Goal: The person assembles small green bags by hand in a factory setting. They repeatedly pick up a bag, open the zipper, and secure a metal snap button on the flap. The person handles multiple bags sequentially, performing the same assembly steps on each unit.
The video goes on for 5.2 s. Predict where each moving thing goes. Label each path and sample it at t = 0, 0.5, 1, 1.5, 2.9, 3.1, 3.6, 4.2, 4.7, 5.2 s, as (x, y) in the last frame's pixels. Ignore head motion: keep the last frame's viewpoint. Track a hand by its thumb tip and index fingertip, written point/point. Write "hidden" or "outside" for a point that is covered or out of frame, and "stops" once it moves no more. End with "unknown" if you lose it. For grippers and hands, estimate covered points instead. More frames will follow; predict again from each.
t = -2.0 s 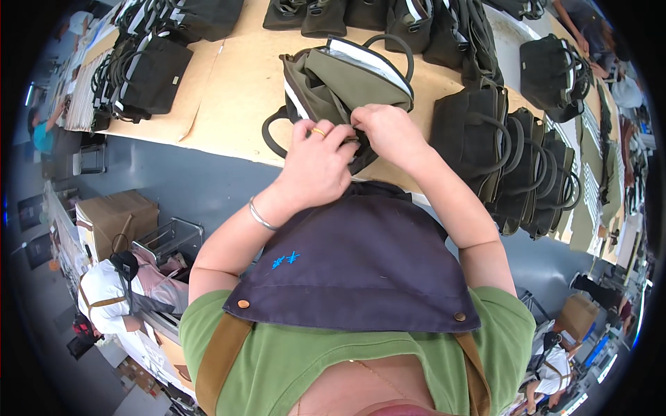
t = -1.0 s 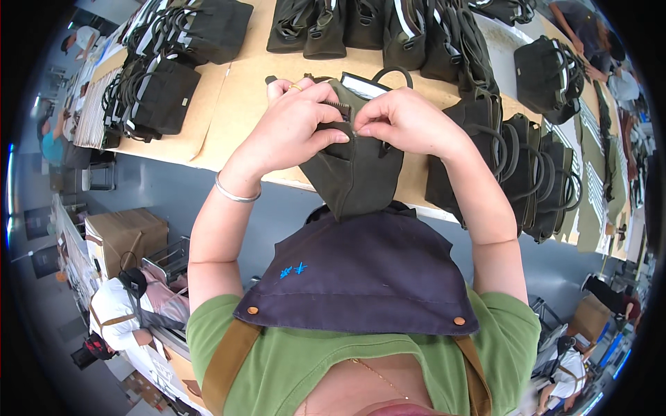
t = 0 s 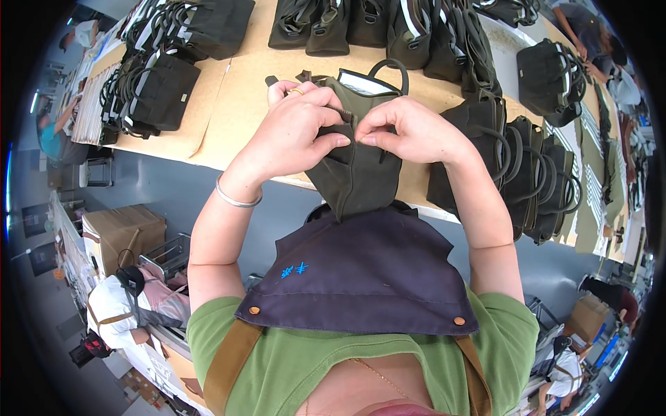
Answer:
left hand: (338, 144)/(333, 132) (338, 139)/(331, 130) (347, 129)/(338, 125) (344, 128)/(332, 125) (345, 125)/(344, 122) (335, 125)/(342, 122) (331, 137)/(338, 134) (336, 144)/(341, 141) (343, 143)/(345, 142) (341, 137)/(341, 137)
right hand: (370, 142)/(363, 139) (359, 151)/(369, 149) (367, 140)/(370, 137) (364, 130)/(363, 130) (364, 138)/(365, 135) (351, 145)/(357, 134) (343, 155)/(353, 146) (344, 155)/(350, 151) (348, 154)/(353, 148) (351, 158)/(359, 145)

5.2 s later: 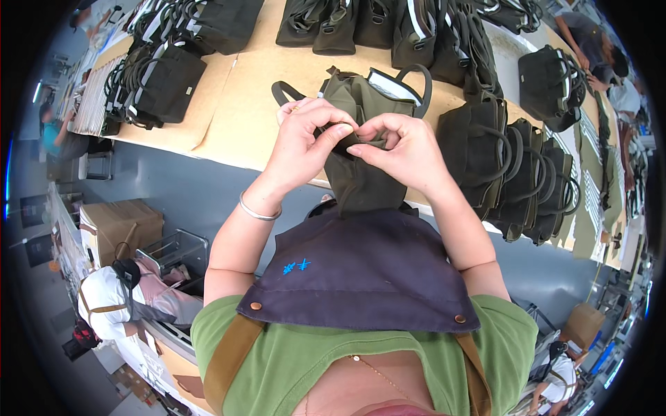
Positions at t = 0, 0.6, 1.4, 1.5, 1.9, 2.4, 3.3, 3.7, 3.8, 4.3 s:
left hand: (347, 128)/(348, 129) (356, 121)/(358, 120) (386, 113)/(384, 106) (384, 114)/(382, 109) (376, 115)/(373, 113) (365, 120)/(368, 118) (360, 154)/(358, 146) (349, 144)/(359, 133) (348, 143)/(358, 133) (350, 158)/(356, 149)
right hand: (357, 150)/(364, 138) (369, 147)/(373, 137) (395, 124)/(396, 122) (398, 120)/(394, 119) (392, 124)/(388, 123) (385, 142)/(385, 126) (385, 145)/(383, 141) (386, 144)/(380, 138) (390, 142)/(382, 138) (386, 151)/(380, 149)

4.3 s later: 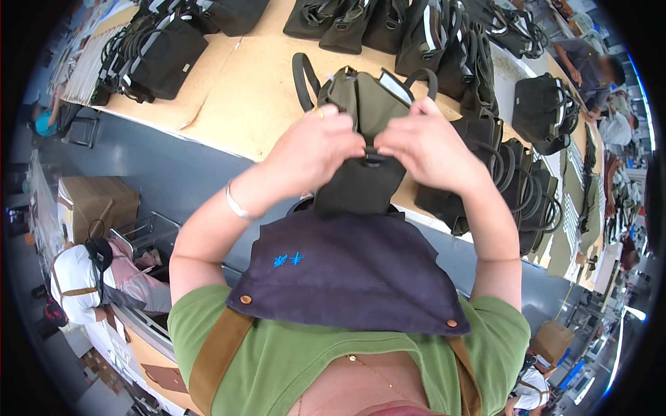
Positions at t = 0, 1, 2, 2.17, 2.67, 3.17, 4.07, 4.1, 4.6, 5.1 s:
olive green zippered handbag: (362, 139) (336, 108) (351, 112) (352, 111) (352, 111) (349, 110) (349, 137) (351, 136) (347, 144) (347, 147)
left hand: (353, 155)/(361, 147) (301, 112)/(298, 91) (333, 165)/(330, 153) (330, 152)/(326, 143) (334, 153)/(329, 147) (338, 143)/(338, 130) (357, 153)/(352, 145) (357, 150)/(353, 142) (353, 142)/(344, 136) (360, 140)/(354, 130)
right hand: (389, 153)/(384, 151) (368, 112)/(359, 114) (360, 128)/(365, 126) (358, 124)/(363, 123) (365, 130)/(373, 125) (348, 141)/(348, 132) (362, 109)/(369, 108) (365, 112)/(372, 112) (376, 121)/(370, 116) (388, 123)/(374, 123)

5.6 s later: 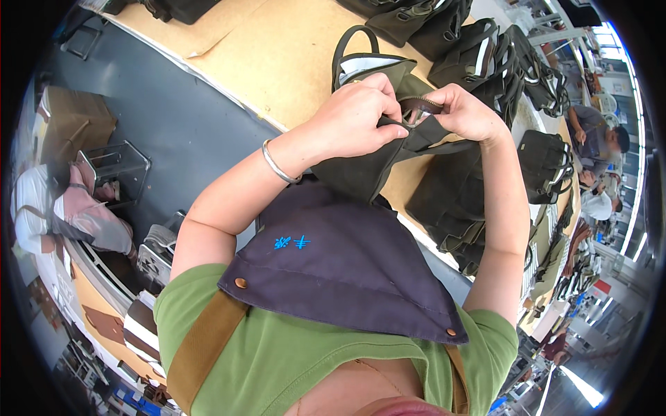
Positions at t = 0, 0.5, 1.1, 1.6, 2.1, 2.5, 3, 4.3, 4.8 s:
olive green zippered handbag: (377, 135) (375, 134) (376, 134) (376, 133) (377, 133) (375, 134) (380, 128) (385, 123) (380, 122)
left hand: (399, 134)/(393, 124) (399, 134)/(391, 124) (400, 136)/(391, 124) (399, 135)/(390, 124) (397, 139)/(395, 125) (405, 114)/(404, 94) (414, 103)/(413, 100) (413, 131)/(406, 125) (321, 89)/(346, 88)
right hand: (421, 123)/(408, 120) (424, 126)/(408, 124) (425, 128)/(413, 127) (421, 136)/(419, 132) (419, 139)/(421, 135) (417, 133)/(417, 114) (430, 126)/(437, 118) (433, 119)/(445, 94) (416, 149)/(420, 127)

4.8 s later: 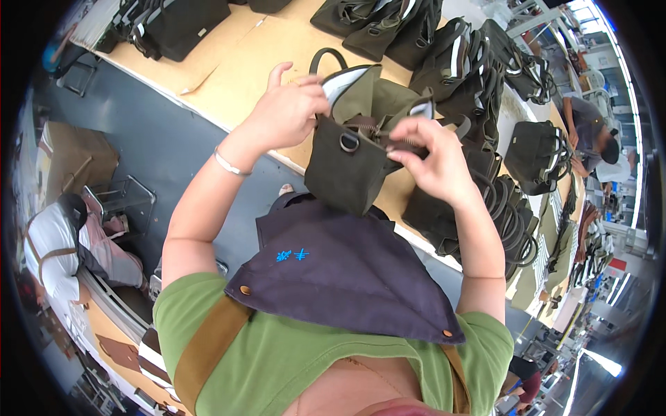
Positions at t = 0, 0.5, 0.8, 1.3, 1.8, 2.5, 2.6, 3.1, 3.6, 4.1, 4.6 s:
olive green zippered handbag: (359, 138) (368, 118) (376, 118) (376, 117) (376, 118) (379, 139) (378, 155) (381, 156) (381, 154) (380, 151) (376, 149)
left hand: (302, 115)/(325, 111) (367, 162)/(369, 136) (361, 136)/(365, 126) (362, 162)/(364, 142) (362, 132)/(371, 130) (359, 145)/(362, 137) (367, 141)/(369, 129) (368, 144)/(368, 127) (368, 147)/(364, 130) (367, 141)/(363, 129) (374, 127)/(369, 121)
right hand: (396, 159)/(395, 137) (417, 170)/(413, 158) (419, 163)/(422, 150) (380, 161)/(388, 155) (371, 161)/(376, 152) (384, 145)/(382, 142) (392, 147)/(389, 144) (394, 152)/(388, 148) (390, 160)/(387, 158) (395, 140)/(393, 122) (391, 135)/(388, 128)

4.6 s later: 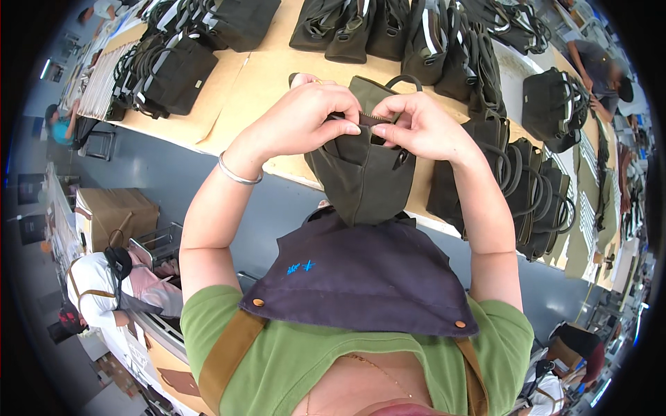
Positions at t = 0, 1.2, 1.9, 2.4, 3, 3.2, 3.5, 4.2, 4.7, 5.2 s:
left hand: (353, 131)/(347, 126) (356, 125)/(347, 122) (350, 132)/(349, 121) (351, 133)/(347, 129) (353, 135)/(347, 129) (352, 132)/(348, 127) (344, 131)/(344, 126) (342, 135)/(344, 130) (345, 140)/(344, 132) (336, 138)/(341, 117)
right hand: (374, 133)/(371, 127) (375, 129)/(371, 127) (372, 130)/(370, 133) (372, 128)/(369, 130) (373, 135)/(370, 137) (372, 138)/(370, 139) (369, 141)/(376, 125) (359, 157)/(365, 149) (364, 161)/(372, 141) (378, 170)/(380, 140)

